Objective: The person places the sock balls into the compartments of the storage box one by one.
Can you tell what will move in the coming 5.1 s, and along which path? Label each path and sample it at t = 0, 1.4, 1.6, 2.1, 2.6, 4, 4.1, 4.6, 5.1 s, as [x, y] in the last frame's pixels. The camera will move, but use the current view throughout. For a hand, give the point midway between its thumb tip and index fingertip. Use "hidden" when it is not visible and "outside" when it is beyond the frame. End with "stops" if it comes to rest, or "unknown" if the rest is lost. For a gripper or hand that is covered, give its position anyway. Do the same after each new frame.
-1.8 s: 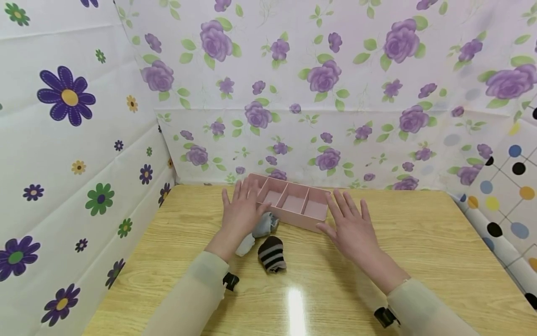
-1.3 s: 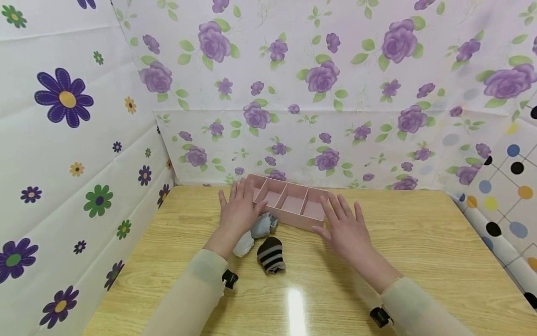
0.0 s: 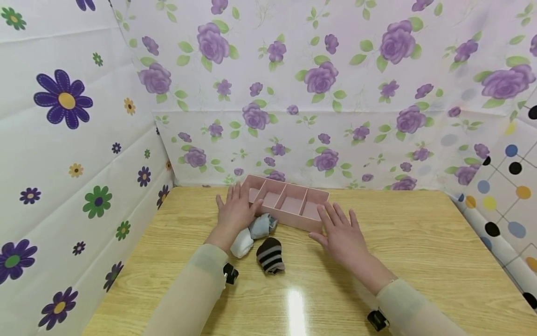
pink divided storage box: [283, 202] [295, 203] [299, 204] [308, 205] [317, 205] [328, 210] stops
left hand: [252, 190] [261, 192] [264, 193] [273, 197] [281, 201] unknown
right hand: [311, 219] [325, 217] [328, 217] [340, 216] [349, 214] [364, 212] [365, 210] stops

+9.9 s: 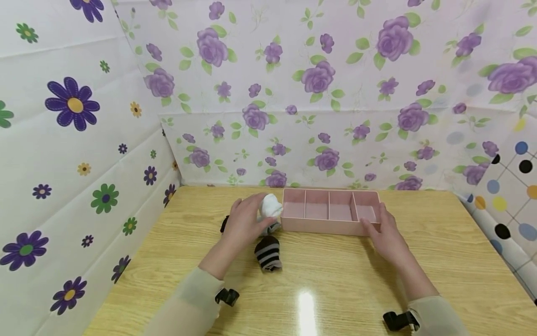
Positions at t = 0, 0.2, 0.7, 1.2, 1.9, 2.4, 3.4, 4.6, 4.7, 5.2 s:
white sock ball: [271, 207] [277, 203] [288, 199] [293, 201] [295, 203] [293, 209] stops
left hand: [269, 206] [276, 202] [285, 198] [292, 199] [295, 200] [292, 200] [280, 211] [271, 239] [271, 240] [270, 246]

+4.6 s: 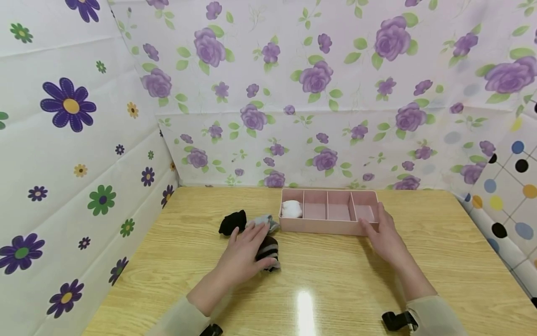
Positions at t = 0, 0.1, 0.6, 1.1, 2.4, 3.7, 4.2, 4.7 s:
black and gray striped sock ball: [268, 253] [268, 253] [268, 253] [268, 253] [268, 253] [269, 254] [271, 249] [275, 238]

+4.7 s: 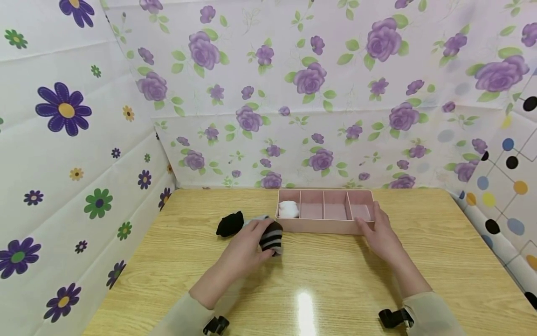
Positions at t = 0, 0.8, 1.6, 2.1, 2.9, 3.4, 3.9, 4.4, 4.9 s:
black and gray striped sock ball: [271, 238] [285, 219] [299, 203] [304, 200] [310, 199] [313, 203] [314, 210] stops
left hand: [271, 234] [284, 215] [298, 199] [302, 194] [308, 194] [309, 197] [309, 197] [304, 198] [295, 200]

